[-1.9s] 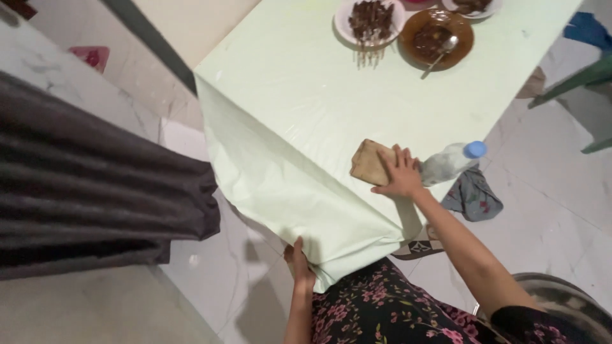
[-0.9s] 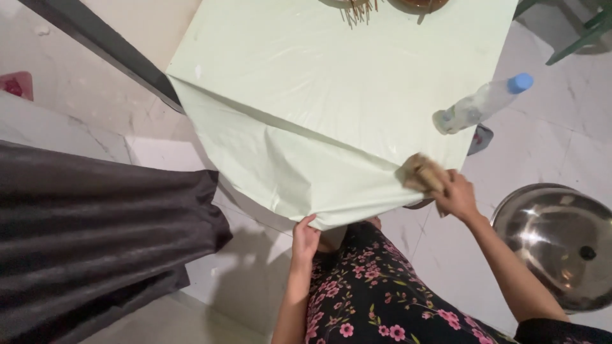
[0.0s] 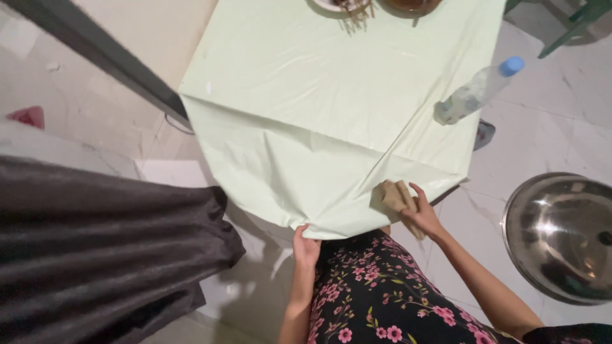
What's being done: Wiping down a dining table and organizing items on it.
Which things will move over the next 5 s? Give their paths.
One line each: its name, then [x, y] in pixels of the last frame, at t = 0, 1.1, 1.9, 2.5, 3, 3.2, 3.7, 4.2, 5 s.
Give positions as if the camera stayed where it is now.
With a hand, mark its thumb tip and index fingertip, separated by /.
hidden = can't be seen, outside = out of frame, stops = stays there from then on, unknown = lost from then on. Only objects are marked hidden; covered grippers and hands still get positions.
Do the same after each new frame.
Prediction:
brown wiping cloth: [400, 202] [460, 184] [461, 192] [383, 199] [352, 161] [403, 99] [357, 171] [344, 112] [308, 99]
pale green plastic tablecloth: [335, 110] [323, 106] [340, 108] [338, 101] [338, 102] [330, 111] [335, 115] [352, 109] [351, 102]
left hand: [306, 221]/[310, 215] [306, 220]/[310, 211] [292, 198]/[283, 189] [298, 194]/[303, 189] [281, 191]/[288, 195] [277, 191]/[283, 189] [285, 192]/[284, 201] [282, 196]/[286, 193] [251, 184]/[261, 182]
right hand: [401, 210]/[410, 182] [463, 190]/[458, 188] [460, 197]/[459, 194] [378, 207]/[392, 182] [357, 170]/[365, 149] [404, 116]/[414, 96] [370, 180]/[367, 161] [357, 125]/[356, 109] [318, 113]/[316, 96]

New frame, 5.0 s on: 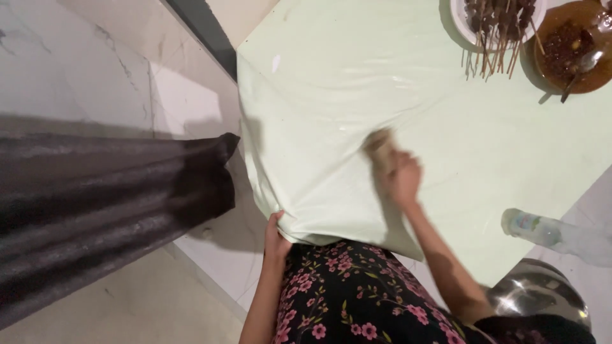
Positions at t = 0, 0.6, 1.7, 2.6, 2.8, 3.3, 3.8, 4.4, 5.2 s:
brown wiping cloth: [381, 149] [422, 69] [295, 99] [260, 74] outside outside [240, 55] [245, 64] [338, 107]
pale green plastic tablecloth: [411, 134] [405, 118] [423, 105] stops
left hand: [281, 211]/[289, 204] [283, 213]/[288, 207] [251, 149]/[265, 152] [242, 97]/[253, 104] [247, 83]/[247, 86] [267, 91]/[266, 94] [247, 102]/[259, 106] [225, 120]/[240, 122] [269, 108]/[279, 107]
right hand: [385, 170]/[392, 152] [419, 85]/[435, 62] [303, 116]/[305, 99] [269, 84]/[269, 67] [381, 0]/outside [280, 23]/outside [252, 70]/[244, 41] [254, 86]/[248, 59] [326, 117]/[330, 111]

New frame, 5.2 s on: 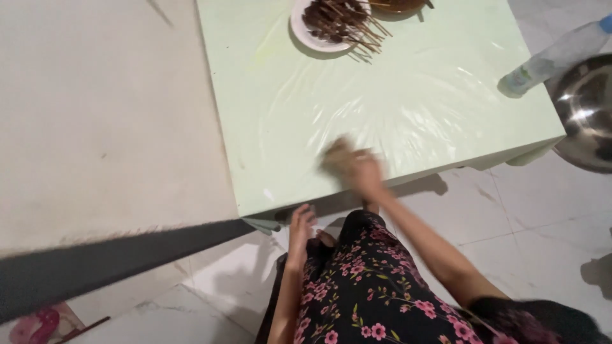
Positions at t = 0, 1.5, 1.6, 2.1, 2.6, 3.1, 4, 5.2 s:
brown wiping cloth: [340, 160] [397, 106] [400, 144] [339, 97] [352, 79] [313, 178] [255, 166] [364, 160]
left hand: [306, 213]/[308, 204] [309, 184]/[271, 188] [310, 184]/[271, 189] [308, 184]/[266, 189] [304, 182]/[265, 191] [299, 187]/[263, 191] [269, 248]/[248, 238] [279, 199]/[278, 190]
right hand: [342, 173]/[339, 167] [395, 106]/[385, 107] [410, 140]/[398, 137] [350, 105]/[338, 89] [364, 87]/[358, 79] [324, 173]/[311, 174] [265, 172]/[262, 168] [363, 158]/[355, 163]

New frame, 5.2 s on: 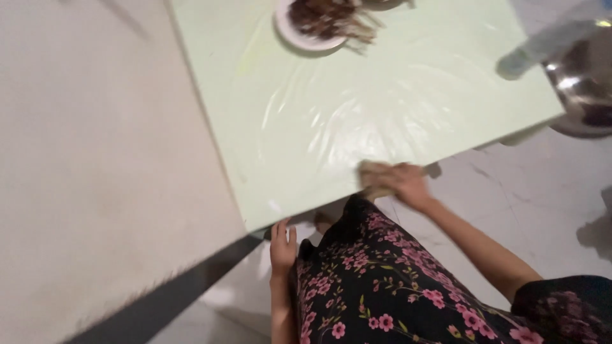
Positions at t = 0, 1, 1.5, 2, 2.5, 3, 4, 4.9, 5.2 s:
brown wiping cloth: [377, 179] [529, 127] [559, 113] [557, 110] [527, 52] [428, 93] [452, 129] [472, 38] [541, 93]
clear water bottle with blue cap: [545, 46] [545, 46] [576, 33] [539, 51] [419, 119] [382, 134] [385, 138] stops
left hand: [292, 227]/[289, 216] [461, 119]/[458, 110] outside [571, 43]/[555, 33] [443, 119]/[427, 117] [403, 137]/[377, 137] [434, 168]/[417, 159] [461, 144]/[474, 119] [464, 151]/[473, 121]
right hand: [375, 176]/[368, 183] [543, 134]/[544, 119] [570, 121]/[585, 91] [571, 122]/[579, 91] [548, 61]/[546, 33] [444, 91]/[431, 84] [476, 125]/[463, 123] [500, 29]/[486, 32] [573, 90]/[554, 88]

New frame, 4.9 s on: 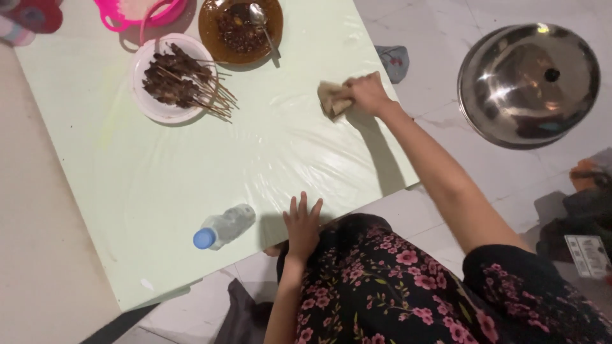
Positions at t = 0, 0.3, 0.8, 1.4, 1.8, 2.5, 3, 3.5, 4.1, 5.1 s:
brown wiping cloth: [335, 99] [398, 160] [415, 230] [349, 186] [344, 174] stops
steel dome food cover with black knob: [529, 86] [529, 86] [529, 86] [529, 86] [529, 86] [529, 86] [529, 86] [529, 86] [529, 86] [547, 81]
left hand: [313, 221]/[320, 198] [316, 227]/[319, 201] [312, 233]/[319, 204] [327, 236]/[313, 210] [408, 244]/[409, 218] [543, 195]/[541, 179] outside [586, 121]/[573, 108] [534, 139]/[511, 124] [490, 119]/[481, 108]
right hand: [346, 101]/[335, 103] [415, 168]/[399, 165] [435, 248]/[419, 238] [361, 249]/[361, 219] [470, 311]/[487, 294] [600, 228]/[600, 208] outside outside/[605, 113] [559, 86]/[560, 83] [544, 81]/[553, 74]

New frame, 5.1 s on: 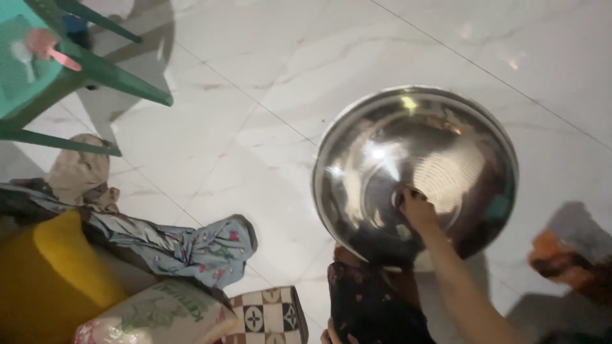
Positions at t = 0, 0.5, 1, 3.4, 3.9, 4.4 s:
steel dome food cover with black knob: [415, 179] [416, 189] [382, 321] outside outside outside
right hand: [400, 206]/[407, 188] [433, 202]/[434, 183] unknown

